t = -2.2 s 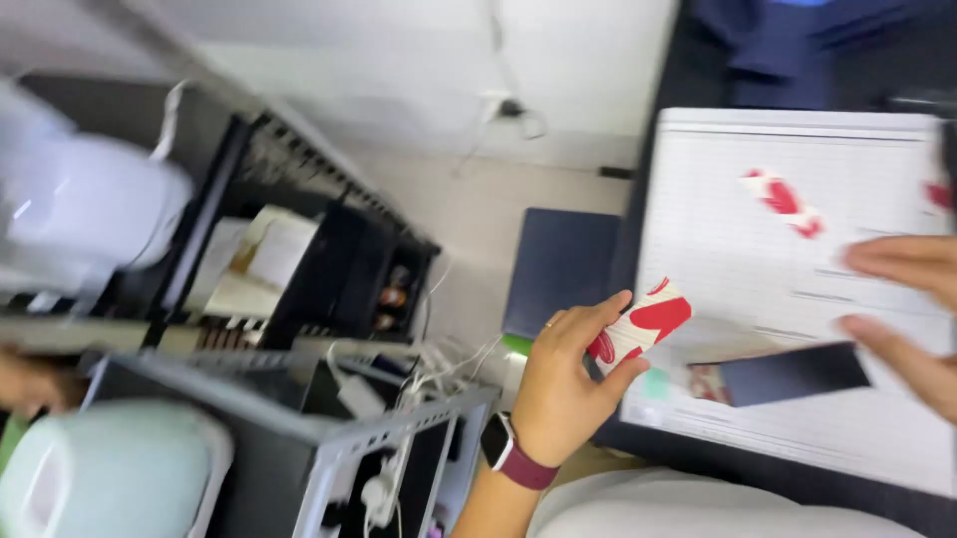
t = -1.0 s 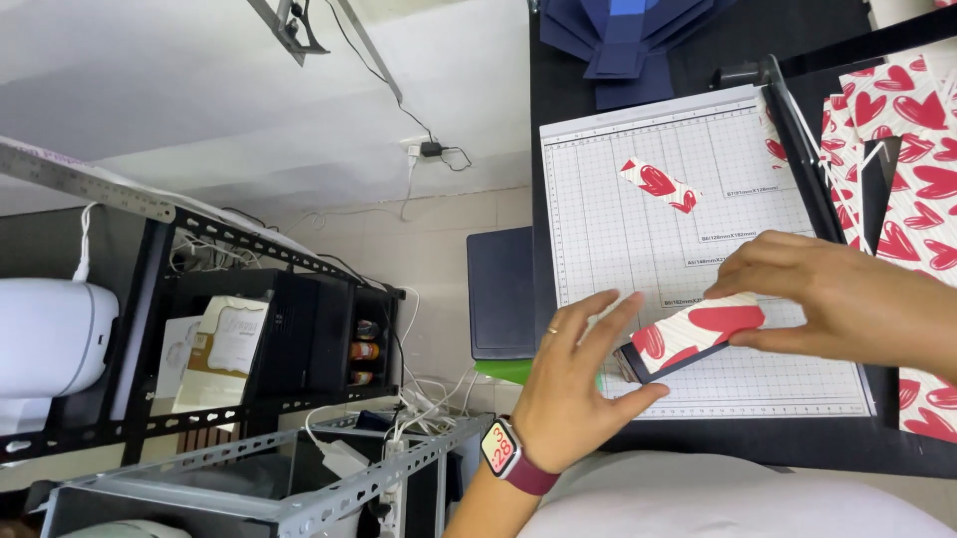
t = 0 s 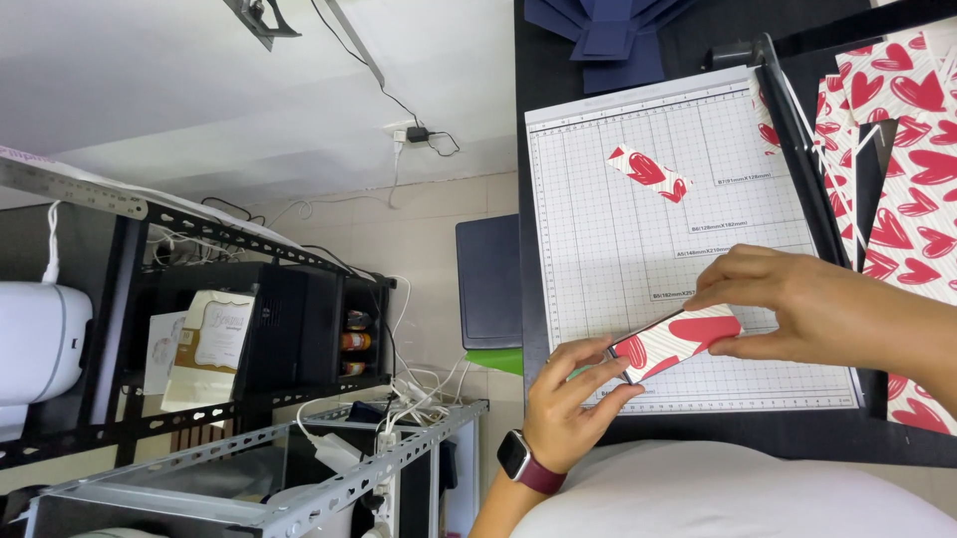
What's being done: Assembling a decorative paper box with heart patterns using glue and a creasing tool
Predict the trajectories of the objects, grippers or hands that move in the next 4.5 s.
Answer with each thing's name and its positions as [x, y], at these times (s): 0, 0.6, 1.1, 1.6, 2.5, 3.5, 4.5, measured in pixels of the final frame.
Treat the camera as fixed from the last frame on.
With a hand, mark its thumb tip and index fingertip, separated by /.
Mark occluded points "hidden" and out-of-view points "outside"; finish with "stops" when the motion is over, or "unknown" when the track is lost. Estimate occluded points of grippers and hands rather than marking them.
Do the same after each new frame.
dark paper box with heart panels: [673, 342] [674, 347] [671, 349] [669, 348] [669, 346] [675, 332] [675, 322]
paper strip with large hearts: [676, 339] [675, 342] [675, 343] [675, 342] [674, 341] [686, 327] [704, 316]
left hand: [639, 386]/[628, 361] [639, 384]/[628, 362] [638, 385]/[630, 364] [639, 385]/[631, 364] [640, 385]/[630, 363] [649, 383]/[636, 360] [670, 381]/[635, 362]
right hand: [717, 356]/[684, 311] [716, 354]/[680, 312] [717, 352]/[679, 312] [724, 354]/[689, 304] [725, 352]/[692, 305] [664, 373]/[647, 351] [668, 373]/[644, 341]

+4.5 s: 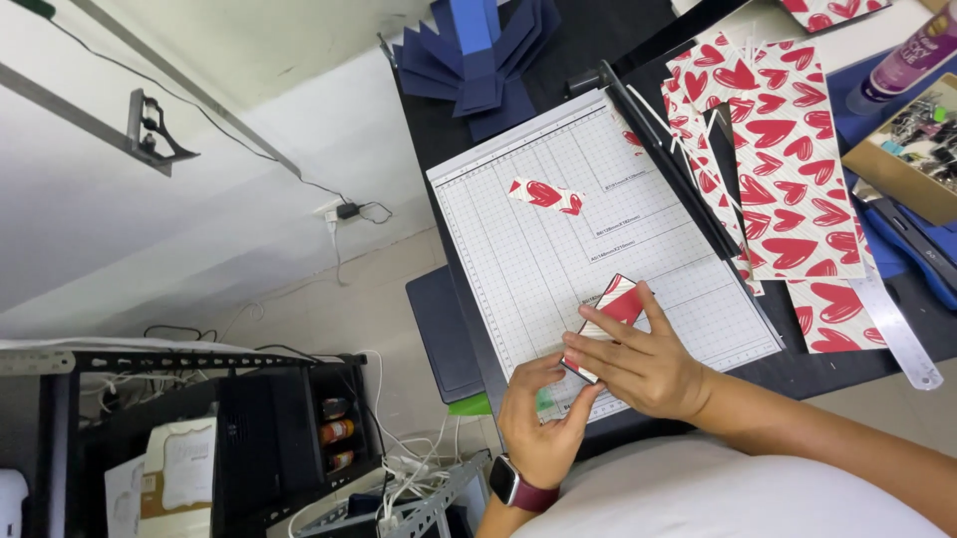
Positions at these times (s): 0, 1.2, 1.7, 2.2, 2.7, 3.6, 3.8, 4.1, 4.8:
dark paper box with heart panels: [604, 326] [614, 329] [622, 324] [628, 313] [622, 293] [612, 294] [599, 307] [585, 317] [583, 309]
paper strip with large hearts: [609, 317] [617, 325] [627, 320] [614, 309] [604, 309] [586, 311] [583, 302] stops
large heart-patterned paper sheet: [792, 161] [792, 161] [792, 161] [792, 161] [792, 161] [792, 161] [792, 161] [792, 161] [735, 165]
left hand: [600, 384]/[563, 376] [610, 383]/[562, 366] [616, 374]/[579, 369] [605, 354]/[587, 343] [617, 332]/[589, 322] [632, 346]/[550, 290] [599, 336]/[547, 302] [543, 329]/[535, 306] [583, 325]/[541, 304]
right hand: [595, 377]/[567, 354] [613, 339]/[584, 331] [659, 279]/[630, 265] [667, 282]/[647, 252] [633, 299]/[614, 277] [637, 290]/[620, 266] [635, 277]/[624, 247] [694, 289]/[683, 258] [756, 250]/[808, 183]

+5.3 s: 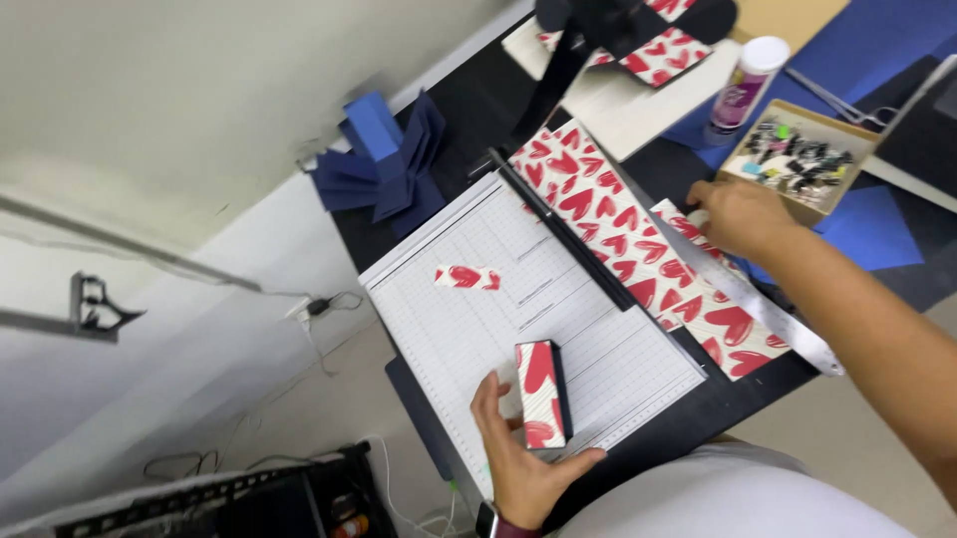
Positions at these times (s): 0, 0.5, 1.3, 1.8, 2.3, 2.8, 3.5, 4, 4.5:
dark paper box with heart panels: [544, 395] [544, 395] [555, 404] [557, 408] [561, 405] [557, 404] [557, 405] [556, 401] [554, 397]
paper strip with large hearts: [538, 395] [538, 395] [553, 405] [551, 408] [557, 411] [553, 407] stops
white creasing tool: hidden [705, 228] [775, 183] [607, 436] [574, 393] [590, 392] [582, 350] [588, 371] [551, 364]
left hand: [601, 449]/[492, 375] [594, 485]/[502, 349] [604, 454]/[506, 357] [601, 459]/[511, 358] [600, 460]/[517, 359] [597, 458]/[517, 357] [599, 453]/[516, 357] [597, 451]/[515, 357] [593, 444]/[513, 348]
right hand: [712, 228]/[693, 203] [711, 236]/[699, 222] [787, 235]/[779, 206] [608, 445]/[583, 441] [579, 399]/[546, 390] [582, 410]/[561, 408] [594, 358]/[565, 348] [588, 381]/[561, 367] [566, 373]/[532, 364]

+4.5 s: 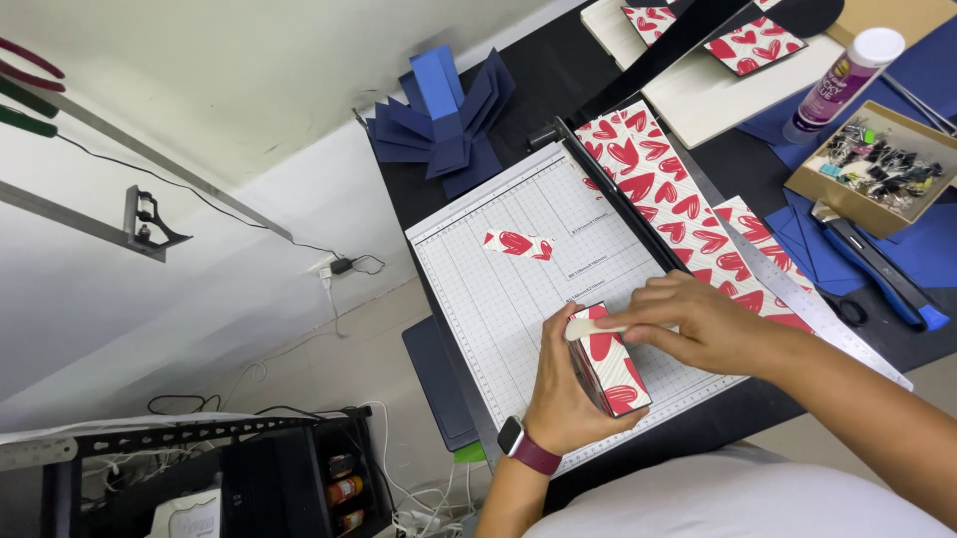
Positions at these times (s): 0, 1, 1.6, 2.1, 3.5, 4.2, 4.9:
dark paper box with heart panels: [606, 363] [626, 350] [578, 316] [581, 315] [580, 322] [578, 317] [584, 333]
white creasing tool: [613, 327] [625, 310] [596, 299] [597, 313] [604, 283] [600, 284] [584, 300]
left hand: [646, 411]/[574, 307] [619, 382]/[589, 347] [599, 350]/[590, 353] [603, 349]/[592, 347] [601, 354]/[590, 333] [599, 350]/[589, 326] [582, 339]/[573, 314]
right hand: [628, 337]/[592, 325] [638, 345]/[654, 333] [625, 317]/[589, 293] [619, 325]/[588, 302] [630, 301]/[604, 280] [620, 300]/[596, 272] [600, 306]/[584, 294]

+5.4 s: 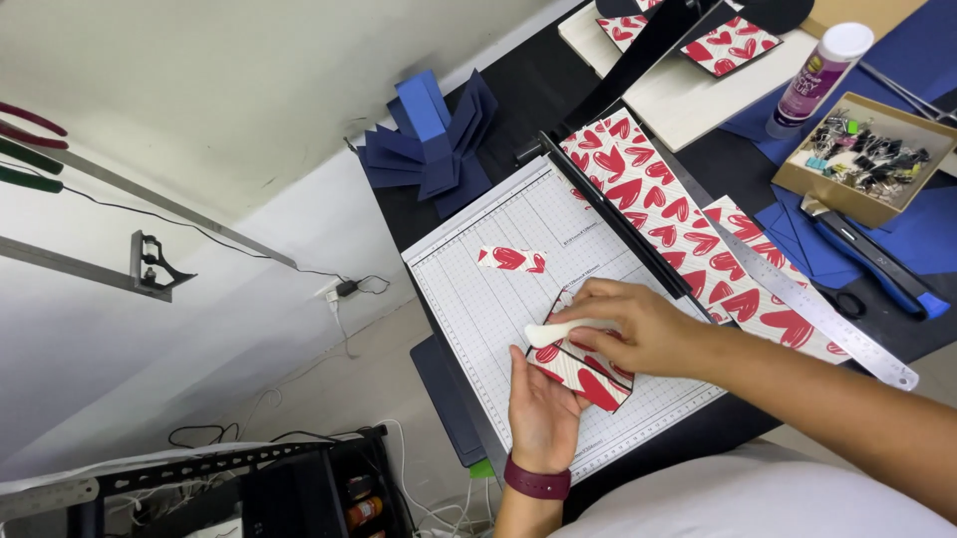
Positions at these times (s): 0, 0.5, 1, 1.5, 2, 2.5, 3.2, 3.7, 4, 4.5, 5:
dark paper box with heart panels: [580, 363] [542, 360] [516, 361] [545, 359] [535, 343] [521, 350] [511, 334] stops
paper strip with small hearts: [511, 260] [511, 260] [511, 260] [511, 260] [511, 260] [503, 264] [576, 234] [679, 315] [633, 334] [624, 341] [633, 352]
white creasing tool: [568, 329] [620, 355] [617, 349] [638, 348] [661, 346] stops
purple tacky glue bottle: [819, 78] [819, 78] [819, 78] [819, 78] [819, 78] [819, 78] [819, 78] [819, 78] [819, 78] [742, 119] [733, 139]
clear glue cap: [781, 127] [781, 127] [781, 127] [781, 127] [781, 127] [781, 127] [781, 127] [781, 127] [781, 127] [710, 159] [706, 180]
left hand: [512, 346]/[562, 318] [488, 346]/[503, 334] [483, 365]/[488, 347] [483, 368]/[499, 341] [525, 375]/[496, 354] [499, 375]/[491, 356] [548, 367]/[520, 368] [693, 327]/[685, 321] [639, 344]/[633, 328] [634, 356]/[626, 345] [639, 358]/[632, 348]
right hand: [573, 336]/[548, 319] [633, 355]/[602, 339] [644, 366]/[623, 331] [558, 397]/[543, 304] [534, 255]/[523, 239] [519, 284]/[468, 248] [578, 218]/[567, 206] [677, 307]/[675, 283] [800, 117]/[869, 61] [714, 155]/[739, 125] [708, 171]/[733, 139]

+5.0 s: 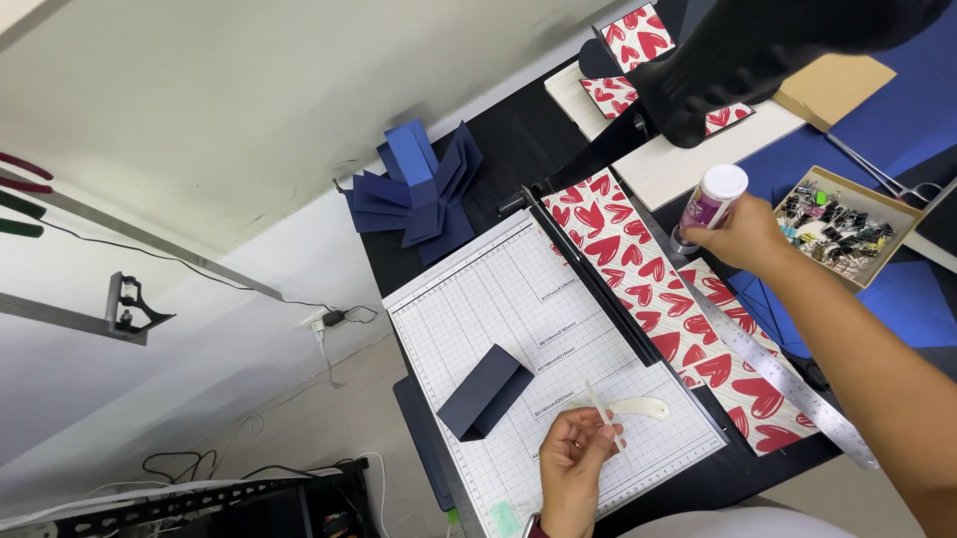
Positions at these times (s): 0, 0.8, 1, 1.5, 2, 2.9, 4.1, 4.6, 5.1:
paper strip with small hearts: [606, 418] [613, 441] [611, 451] [605, 464] [605, 463] [592, 453] [582, 442] [593, 445] [607, 461]
purple tacky glue bottle: [707, 206] [672, 338] [665, 344] [651, 364] [655, 376] [669, 431] [652, 457] [646, 420] [634, 390]
left hand: [611, 427]/[605, 415] [593, 443]/[597, 407] [591, 452]/[596, 415] [585, 466]/[591, 426] [583, 466]/[591, 423] [571, 456]/[577, 422] [571, 452]/[573, 421] [575, 449]/[571, 416] [580, 455]/[578, 409]
right hand: [684, 235]/[708, 204] [672, 365]/[650, 339] [655, 371]/[678, 380] [634, 388]/[636, 365] [642, 400]/[644, 348] [660, 459]/[660, 410] [640, 484]/[639, 441] [634, 444]/[641, 405] [618, 410]/[630, 362]

